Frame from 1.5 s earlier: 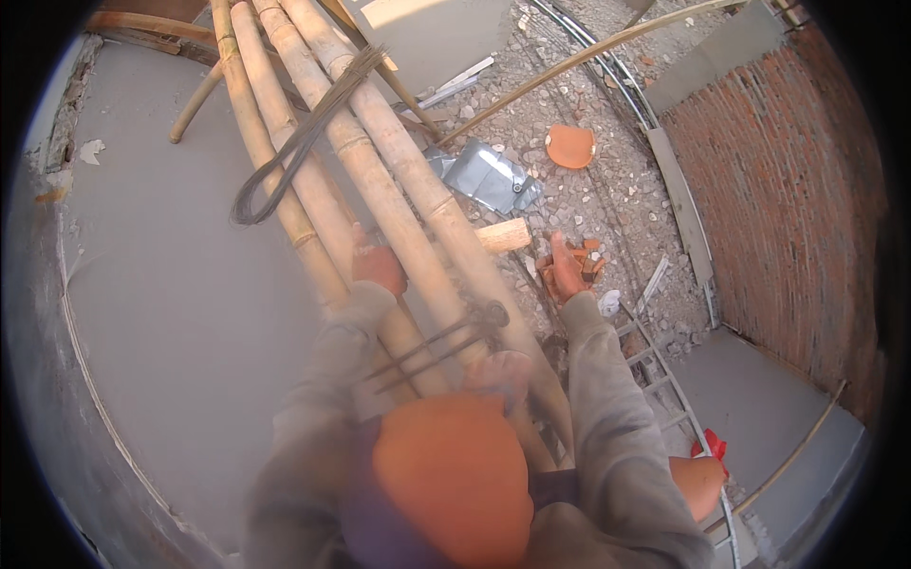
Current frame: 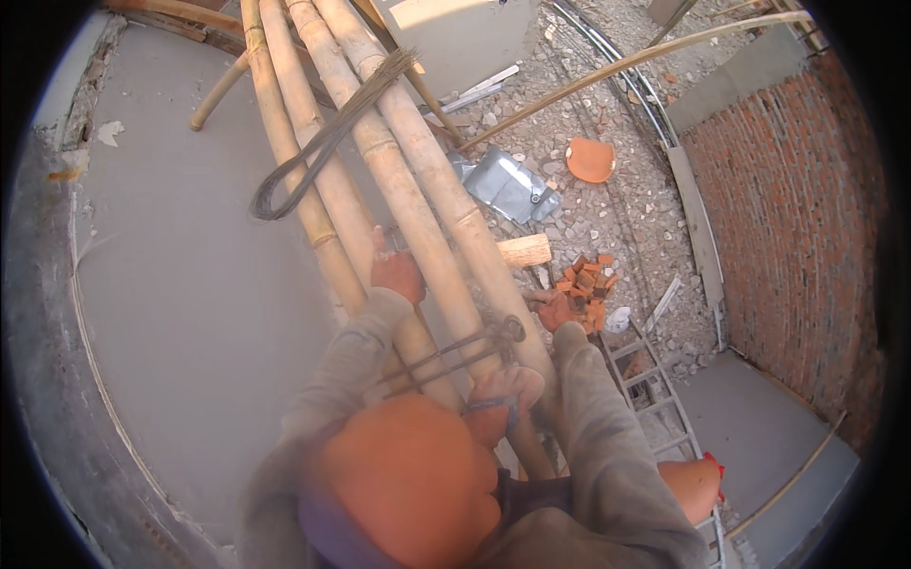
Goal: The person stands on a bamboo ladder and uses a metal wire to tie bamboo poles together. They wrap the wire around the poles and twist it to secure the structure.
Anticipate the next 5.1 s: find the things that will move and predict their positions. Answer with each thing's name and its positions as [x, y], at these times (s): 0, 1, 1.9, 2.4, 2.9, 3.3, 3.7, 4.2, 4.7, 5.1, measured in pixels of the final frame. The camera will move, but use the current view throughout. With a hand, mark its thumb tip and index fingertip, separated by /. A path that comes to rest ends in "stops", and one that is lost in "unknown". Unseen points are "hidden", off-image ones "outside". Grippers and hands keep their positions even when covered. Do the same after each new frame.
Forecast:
thin piece of tie wire: [524, 294] [521, 289] [517, 277] hidden hidden hidden hidden hidden hidden [550, 262]
right hand: [527, 306]/[522, 297] [533, 305]/[520, 291] [521, 291]/[511, 281] [517, 288]/[510, 280] [508, 267]/[506, 256] [510, 277]/[507, 267] [506, 280]/[501, 271] [500, 280]/[488, 276] [498, 265]/[497, 248] [499, 287]/[496, 283]

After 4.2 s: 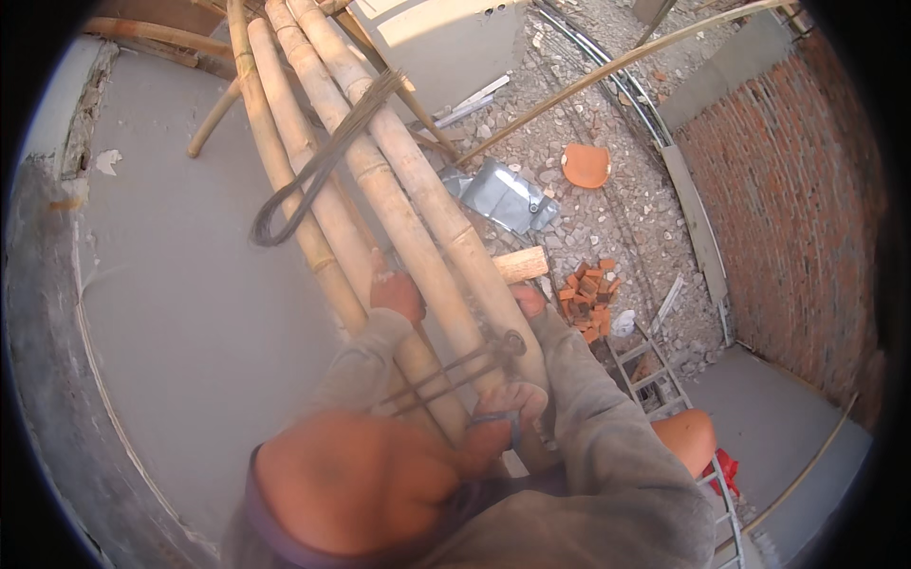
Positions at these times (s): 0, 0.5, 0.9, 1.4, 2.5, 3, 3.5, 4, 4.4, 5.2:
thin piece of tie wire: hidden hidden [549, 273] [552, 273] [556, 283] [549, 292] [541, 301] [545, 306] [542, 299] [552, 285]
right hand: [499, 294]/[487, 290] [497, 279]/[495, 262] [499, 301]/[496, 296] [556, 312]/[552, 298] [499, 256]/[485, 261] [509, 273]/[495, 275] [553, 308]/[541, 302] [546, 306]/[536, 302] [547, 306]/[539, 302] [564, 296]/[564, 292]

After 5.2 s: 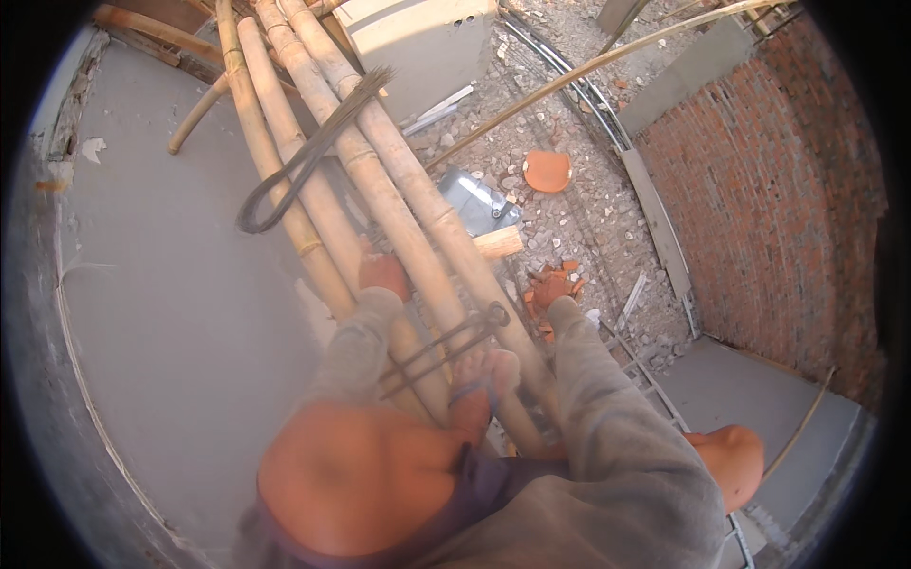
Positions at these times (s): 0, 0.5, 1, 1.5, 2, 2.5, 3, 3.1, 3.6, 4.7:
thin piece of tie wire: [524, 273] [579, 214] [562, 273] [535, 273] [494, 268] hidden hidden hidden hidden [520, 258]
left hand: [396, 278]/[392, 273] [397, 282]/[389, 264] [398, 271]/[395, 254] [404, 275]/[397, 255] [400, 277]/[395, 265] [400, 282]/[401, 266] [401, 286]/[403, 274] [402, 286]/[404, 272] [400, 284]/[406, 260] [398, 286]/[392, 273]
right hand: [535, 286]/[534, 282] [595, 235]/[587, 229] [581, 285]/[572, 273] [556, 281]/[544, 273] [499, 274]/[488, 267] [481, 274]/[475, 268] [469, 260]/[466, 250] [469, 259]/[466, 250] [468, 261]/[465, 252] [457, 269]/[450, 260]

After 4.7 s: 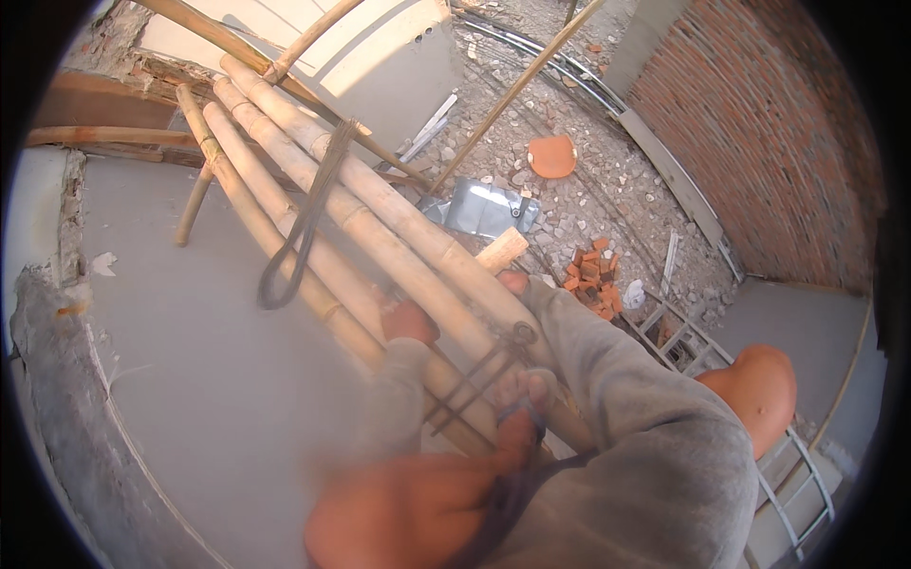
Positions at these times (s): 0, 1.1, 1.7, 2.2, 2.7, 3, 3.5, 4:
left hand: [428, 321]/[419, 309] [426, 329]/[423, 309] [429, 323]/[425, 303] [427, 322]/[418, 303] [412, 294]/[388, 277] [407, 247]/[392, 233] [477, 304]/[481, 289] [426, 318]/[403, 287]

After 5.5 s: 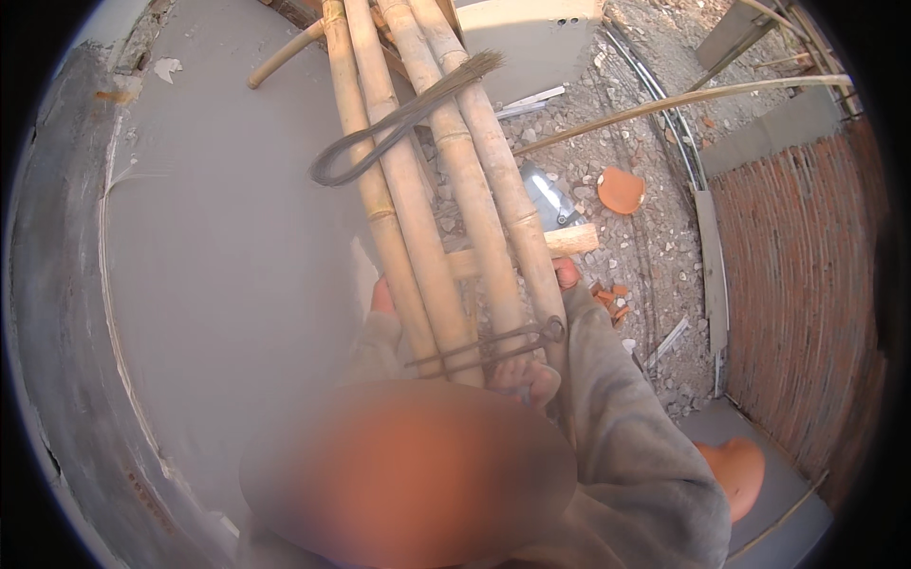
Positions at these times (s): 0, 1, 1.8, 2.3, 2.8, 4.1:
left hand: [391, 266]/[407, 262] [391, 265]/[406, 259] [387, 272]/[400, 266] [449, 232]/[438, 199] [503, 258]/[517, 256] [472, 290]/[461, 254]
right hand: [538, 264]/[526, 254] [537, 266]/[532, 258] [545, 246]/[524, 245] [544, 245]/[526, 240] [542, 244]/[522, 241] [548, 237]/[529, 233]

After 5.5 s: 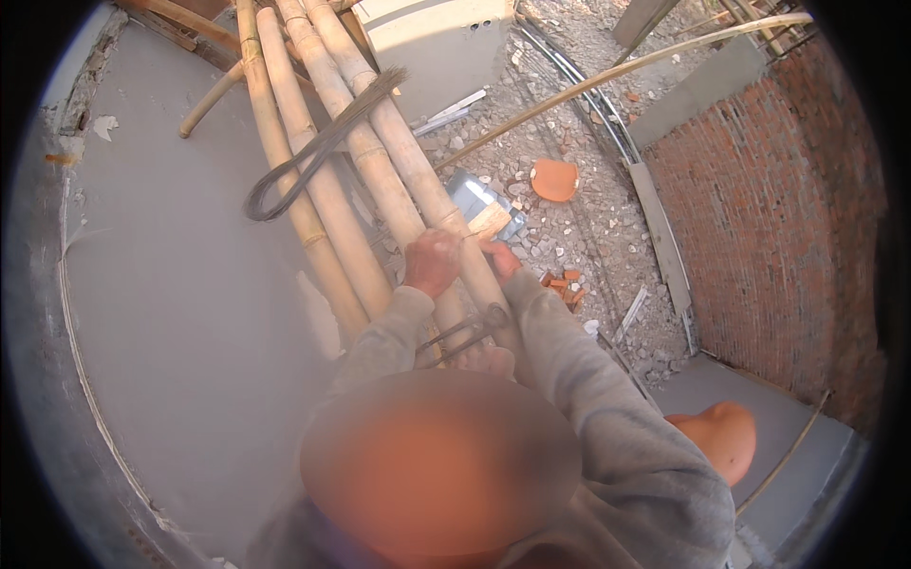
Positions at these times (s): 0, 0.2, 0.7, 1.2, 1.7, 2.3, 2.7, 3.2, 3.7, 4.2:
long metal pincers: [464, 333] [464, 333] [464, 333] [464, 333] [464, 333] [464, 333] [469, 337] [496, 367] [708, 301] [600, 267]
thin piece of tie wire: [471, 238] [470, 237] [482, 249] [470, 246] [483, 227] [535, 264] [536, 259] [534, 256] [532, 260] [516, 266]
left hand: [454, 244]/[456, 242] [457, 243]/[460, 243] [469, 247]/[472, 245] [479, 247]/[477, 245] [484, 243]/[474, 241] [473, 245]/[470, 241] [474, 243]/[470, 239] [480, 242]/[475, 235] [481, 245]/[479, 235] [361, 271]/[354, 263]
right hand: [475, 240]/[462, 243] [477, 240]/[465, 245] [504, 259]/[509, 259] [486, 242]/[496, 242] [503, 212]/[501, 210] [496, 304]/[487, 296] [483, 333]/[486, 325] [527, 339]/[528, 337] [870, 275]/[817, 211] [621, 240]/[608, 219]

